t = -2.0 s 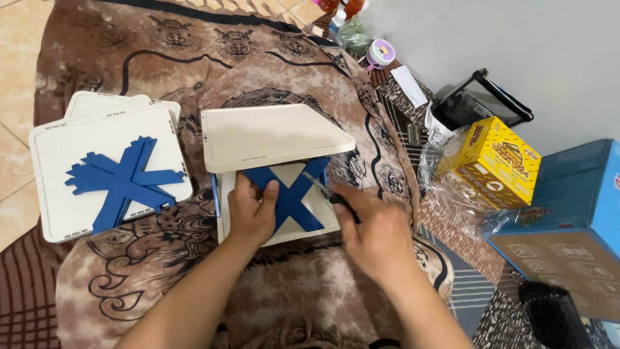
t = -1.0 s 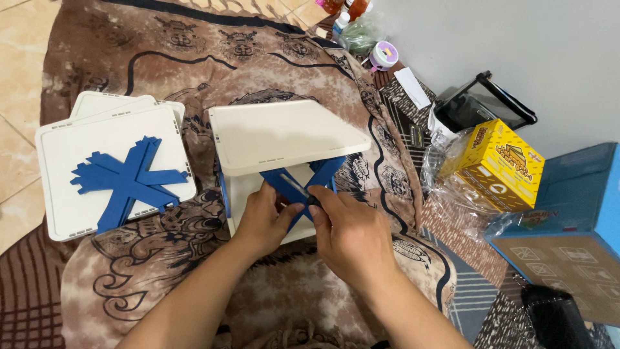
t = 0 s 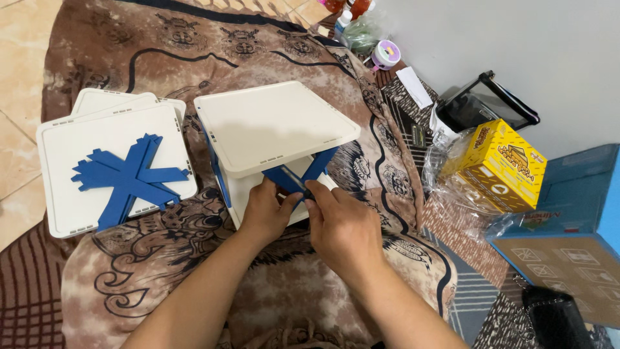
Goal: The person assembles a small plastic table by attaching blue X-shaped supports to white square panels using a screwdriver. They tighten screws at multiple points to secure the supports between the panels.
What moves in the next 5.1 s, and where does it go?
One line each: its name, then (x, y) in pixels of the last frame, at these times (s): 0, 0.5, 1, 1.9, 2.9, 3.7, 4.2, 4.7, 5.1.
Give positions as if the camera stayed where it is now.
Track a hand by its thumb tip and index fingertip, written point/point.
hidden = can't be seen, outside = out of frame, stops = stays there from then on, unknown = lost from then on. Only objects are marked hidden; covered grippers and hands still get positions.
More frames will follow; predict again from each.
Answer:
black-handled screwdriver: (303, 189) (296, 189) (294, 190) (291, 189) (286, 191) (281, 189) (280, 189) (284, 191) (295, 185)
right hand: (309, 200)/(309, 180) (300, 204)/(301, 185) (294, 202)/(297, 183) (293, 206)/(298, 192) (289, 205)/(291, 187) (284, 208)/(290, 191) (283, 207)/(287, 185) (286, 205)/(290, 188) (296, 198)/(300, 181)

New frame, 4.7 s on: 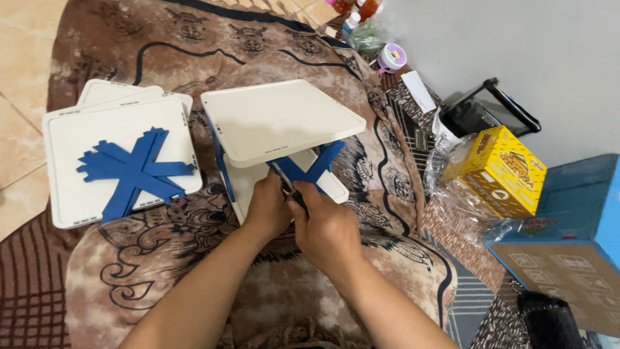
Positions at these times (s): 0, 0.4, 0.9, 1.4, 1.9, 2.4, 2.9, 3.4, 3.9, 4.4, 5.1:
small white plastic table with blue X supports: (281, 152) (281, 152) (283, 151) (282, 151) (283, 152) (288, 152) (283, 155) (278, 153) (281, 153) (287, 153) (299, 161)
black-handled screwdriver: (292, 189) (303, 184) (297, 177) (301, 177) (303, 178) (331, 208) (322, 213) (318, 180) (330, 170) (355, 161) (375, 184)
left hand: (296, 193)/(288, 174) (299, 189)/(291, 173) (298, 189)/(289, 174) (301, 191)/(293, 180) (304, 196)/(298, 180) (310, 202)/(302, 191) (306, 197)/(307, 183) (306, 194)/(303, 168) (219, 173)/(202, 166) (249, 170)/(242, 161) (295, 186)/(281, 174)
right hand: (293, 203)/(298, 186) (304, 196)/(307, 179) (295, 186)/(301, 168) (301, 187)/(305, 175) (303, 187)/(306, 170) (333, 222)/(340, 202) (315, 218)/(331, 193) (311, 184)/(328, 156) (322, 173)/(339, 156) (345, 167)/(358, 156) (376, 195)/(384, 173)

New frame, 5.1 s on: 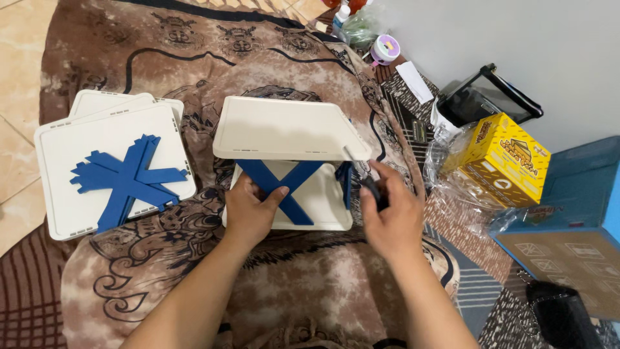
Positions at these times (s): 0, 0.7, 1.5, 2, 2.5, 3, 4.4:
black-handled screwdriver: (366, 180) (346, 181) (338, 172) (335, 171) (344, 179) (341, 174) (326, 181)
right hand: (367, 192)/(375, 168) (348, 189)/(349, 173) (345, 181)/(344, 167) (336, 176)/(336, 167) (350, 189)/(349, 176) (349, 186)/(349, 176) (323, 192)/(328, 175)

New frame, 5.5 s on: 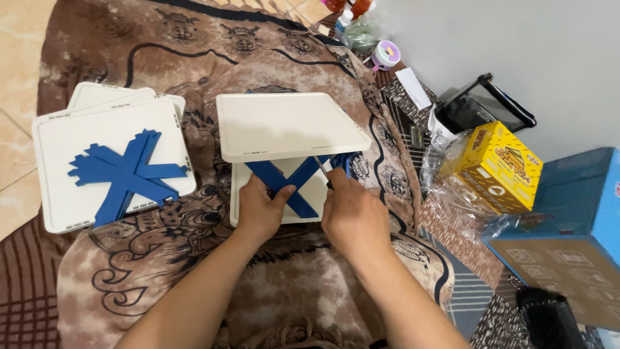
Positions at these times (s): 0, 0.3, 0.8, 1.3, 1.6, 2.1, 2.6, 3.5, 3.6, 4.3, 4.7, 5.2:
black-handled screwdriver: (326, 178) (323, 183) (310, 183) (342, 178) (341, 175) (340, 177) (337, 175) (327, 176) (328, 176) (327, 174) (324, 174) (322, 168)
right hand: (333, 193)/(333, 181) (324, 196)/(329, 180) (311, 200)/(315, 180) (346, 188)/(347, 175) (347, 187)/(348, 173) (342, 191)/(345, 177) (338, 186)/(340, 174) (328, 186)/(329, 172) (329, 186)/(330, 172) (327, 184)/(330, 171) (321, 181)/(326, 165) (325, 179)/(327, 165)

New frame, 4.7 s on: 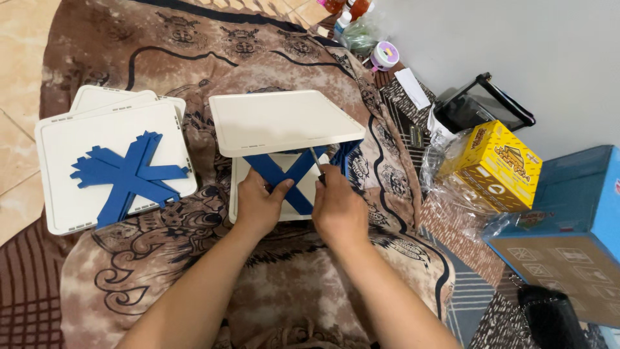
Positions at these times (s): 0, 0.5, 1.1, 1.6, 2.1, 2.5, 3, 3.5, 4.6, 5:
black-handled screwdriver: (321, 173) (319, 166) (323, 164) (337, 177) (341, 173) (332, 169) (331, 166) (337, 174) (323, 167) (320, 169)
right hand: (318, 180)/(323, 164) (322, 177)/(324, 164) (323, 172)/(326, 159) (337, 187)/(340, 174) (342, 184)/(346, 172) (328, 175)/(334, 162) (327, 172)/(333, 159) (340, 187)/(343, 175) (326, 179)/(328, 166) (318, 178)/(322, 160)

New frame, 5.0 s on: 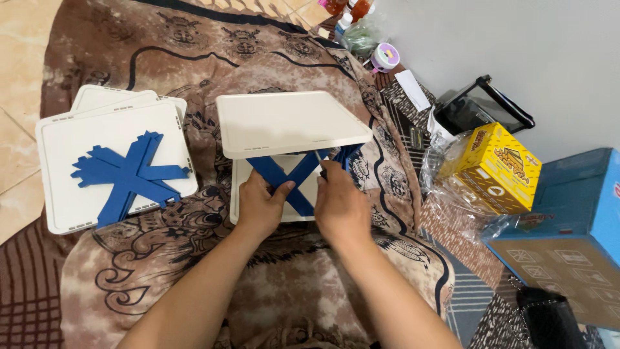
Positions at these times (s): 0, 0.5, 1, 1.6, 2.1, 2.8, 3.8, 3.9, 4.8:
black-handled screwdriver: (322, 169) (338, 166) (336, 165) (339, 175) (305, 178) (301, 169) (294, 174) (298, 174) (288, 176)
left hand: (291, 182)/(277, 174) (291, 183)/(278, 175) (291, 182)/(278, 172) (287, 181)/(275, 156) (290, 184)/(290, 169) stops
right hand: (320, 178)/(325, 159) (338, 176)/(341, 165) (338, 176)/(341, 166) (342, 188)/(345, 177) (315, 190)/(309, 170) (311, 179)/(303, 165) (300, 190)/(298, 170) (305, 191)/(303, 173) (293, 188)/(290, 170)

